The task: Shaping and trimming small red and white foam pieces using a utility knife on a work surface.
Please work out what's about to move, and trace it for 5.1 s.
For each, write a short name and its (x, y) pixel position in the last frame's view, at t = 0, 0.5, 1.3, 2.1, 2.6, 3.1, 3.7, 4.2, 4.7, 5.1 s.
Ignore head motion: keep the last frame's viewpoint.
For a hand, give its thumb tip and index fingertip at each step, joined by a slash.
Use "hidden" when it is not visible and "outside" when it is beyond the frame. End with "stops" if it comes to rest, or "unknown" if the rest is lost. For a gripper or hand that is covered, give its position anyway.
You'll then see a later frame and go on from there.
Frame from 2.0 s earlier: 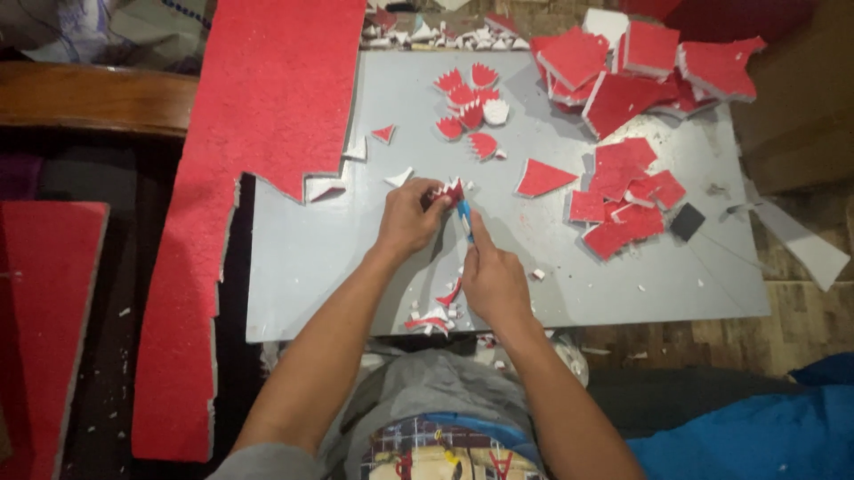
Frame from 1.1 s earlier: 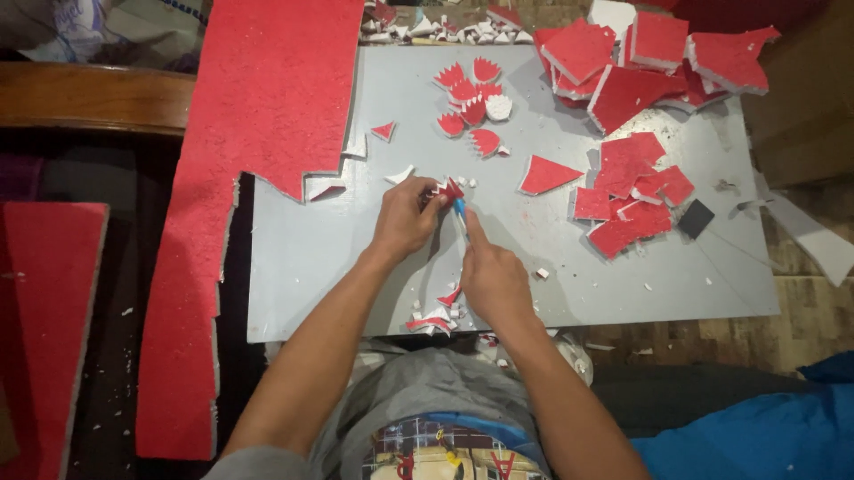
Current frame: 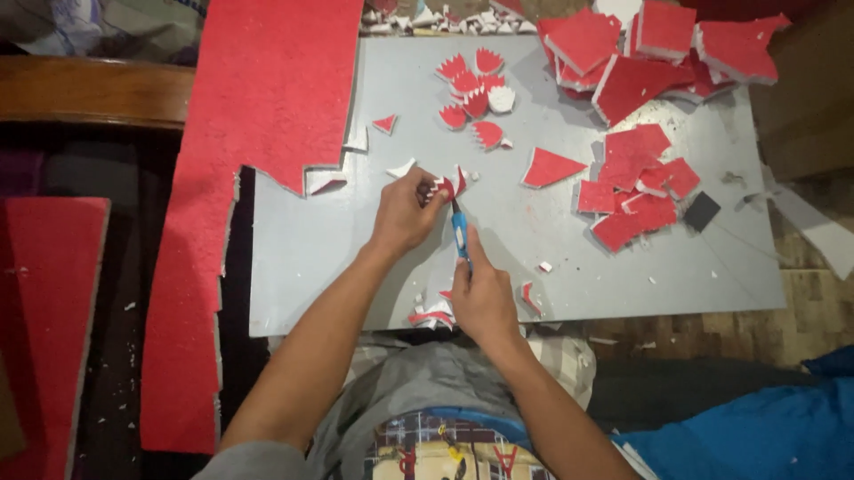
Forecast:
blue utility knife: (460, 232) (503, 256) (466, 231) (552, 289) (585, 285) (588, 290) (539, 135) (570, 152) (521, 176) (526, 178)
small serrated red foam petal: (442, 188) (443, 189) (441, 192) (463, 186) (487, 189) (484, 160) (480, 126) stops
tapered red foam piece: (550, 168) (550, 168) (550, 168) (550, 168) (550, 168) (550, 168) (529, 162) (527, 183) (475, 201) (464, 181)
left hand: (445, 196)/(433, 188) (442, 195)/(434, 185) (439, 200)/(432, 190) (462, 193)/(458, 176) (485, 199)/(477, 195) (506, 155)/(516, 138) (461, 235)/(462, 211) (447, 246)/(441, 248) (466, 215)/(459, 200) (463, 196)/(456, 191)
right hand: (461, 266)/(468, 229) (509, 293)/(512, 250) (472, 264)/(473, 224) (550, 327)/(564, 288) (572, 316)/(586, 298) (569, 314)/(580, 304) (536, 169)/(548, 159) (535, 187)/(555, 183) (483, 205)/(502, 206) (493, 195)/(504, 204)

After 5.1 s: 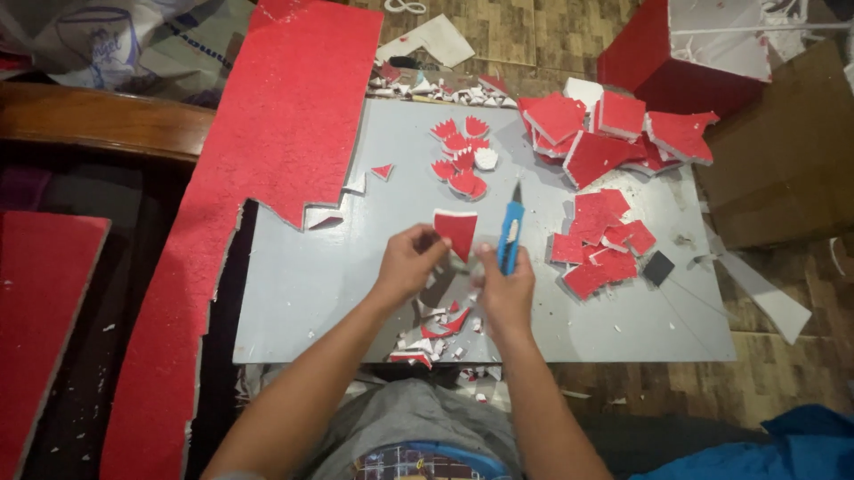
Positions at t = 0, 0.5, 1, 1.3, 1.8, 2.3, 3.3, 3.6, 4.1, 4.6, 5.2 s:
blue utility knife: (511, 232) (462, 243) (457, 244) (456, 242) (455, 232) (460, 242) (469, 238) (471, 247) (467, 244) (499, 260) (489, 244)
left hand: (454, 245)/(447, 240) (441, 229)/(444, 223) (443, 232)/(448, 227) (445, 231)/(447, 220) (446, 230)/(446, 219) (450, 226)/(449, 220) (451, 234)/(449, 232) (451, 233)/(449, 232) (453, 237)/(451, 235) (446, 231)/(444, 220) (450, 236)/(443, 219)
right hand: (481, 245)/(490, 254) (466, 280)/(471, 238) (464, 280)/(469, 240) (462, 277)/(467, 241) (463, 263)/(467, 229) (465, 269)/(469, 234) (473, 261)/(479, 231) (475, 271)/(480, 240) (472, 271)/(473, 239) (503, 290)/(506, 251) (489, 264)/(496, 241)

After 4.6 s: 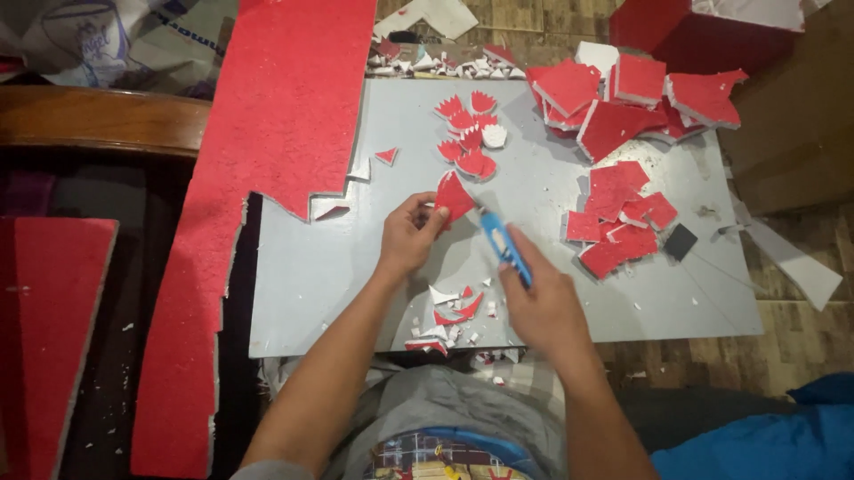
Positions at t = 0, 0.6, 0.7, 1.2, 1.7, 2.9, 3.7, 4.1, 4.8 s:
blue utility knife: (500, 241) (491, 225) (488, 228) (502, 214) (496, 221) (469, 241) (463, 230) (466, 237) (467, 243)
tapered red foam piece: (452, 197) (452, 203) (453, 202) (456, 208) (453, 218) stops
right hand: (506, 273)/(508, 231) (490, 246)/(498, 221) (488, 248)/(494, 223) (493, 234)/(500, 220) (494, 238)/(501, 224) (476, 275)/(481, 235) (470, 263)/(469, 223) (476, 271)/(475, 234) (478, 275)/(479, 240)

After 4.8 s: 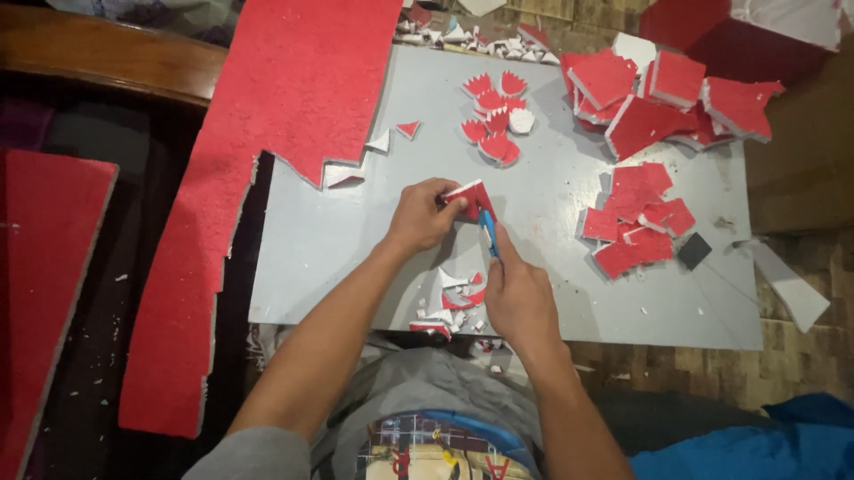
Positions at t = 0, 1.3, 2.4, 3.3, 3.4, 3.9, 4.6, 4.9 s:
blue utility knife: (488, 229) (485, 226) (479, 240) (540, 308) (559, 293) (494, 164) (522, 199) (530, 191)
tapered red foam piece: (467, 200) (472, 195) (466, 191) (471, 191) (471, 187) (456, 175) (489, 223) (495, 213)
triangular red foam offcut: hidden hidden hidden hidden hidden (478, 167) (512, 212) (528, 231)
left hand: (462, 203)/(461, 195) (465, 206)/(463, 196) (460, 198)/(459, 189) (461, 198)/(463, 195) (457, 194)/(462, 193) (461, 193)/(449, 167) (487, 216)/(495, 206) (480, 224)/(475, 204)
right hand: (497, 264)/(499, 228) (491, 259)/(496, 224) (481, 264)/(488, 234) (539, 337)/(535, 314) (548, 321)/(548, 310) (480, 185)/(495, 167) (507, 222)/(520, 209) (508, 216)/(524, 203)

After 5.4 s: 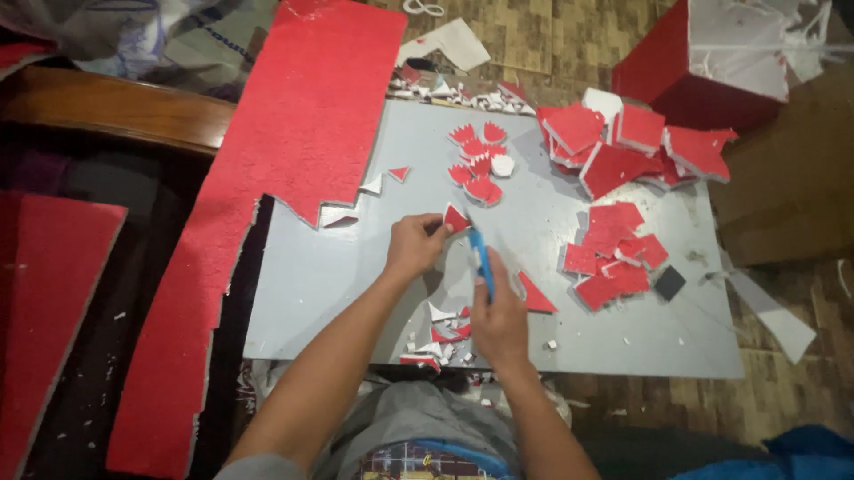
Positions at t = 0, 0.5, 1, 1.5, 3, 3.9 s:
blue utility knife: (480, 256) (468, 253) (465, 248) (462, 239) (476, 252) (487, 255)
right hand: (478, 283)/(487, 251) (473, 279)/(477, 249) (472, 280)/(476, 247) (472, 269)/(470, 235) (483, 272)/(484, 243) (492, 288)/(495, 247)

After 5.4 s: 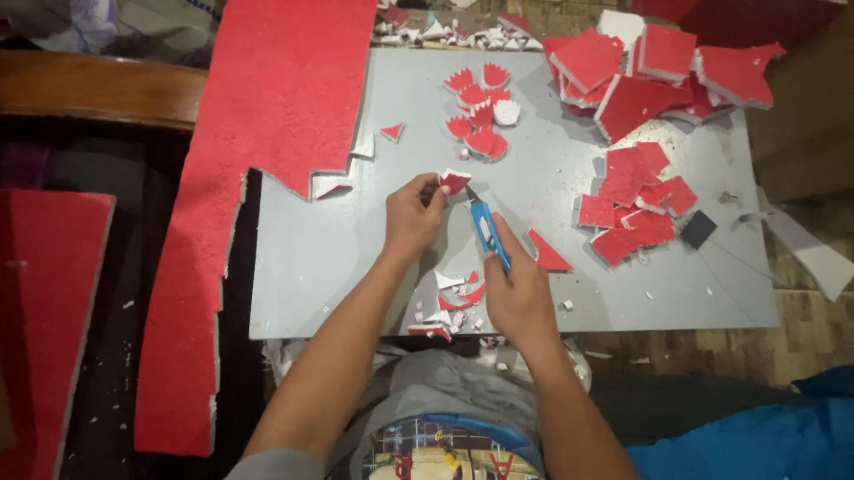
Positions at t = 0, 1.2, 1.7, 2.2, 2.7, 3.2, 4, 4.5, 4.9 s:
blue utility knife: (486, 229) (475, 212) (473, 210) (503, 220) (470, 219) (465, 219) (470, 219) (467, 210) (476, 223)
right hand: (493, 261)/(495, 219) (484, 233)/(482, 203) (481, 234)/(479, 203) (502, 265)/(508, 216) (478, 252)/(478, 212) (476, 252)/(475, 213) (485, 253)/(478, 217) (479, 243)/(476, 209) (487, 259)/(489, 222)

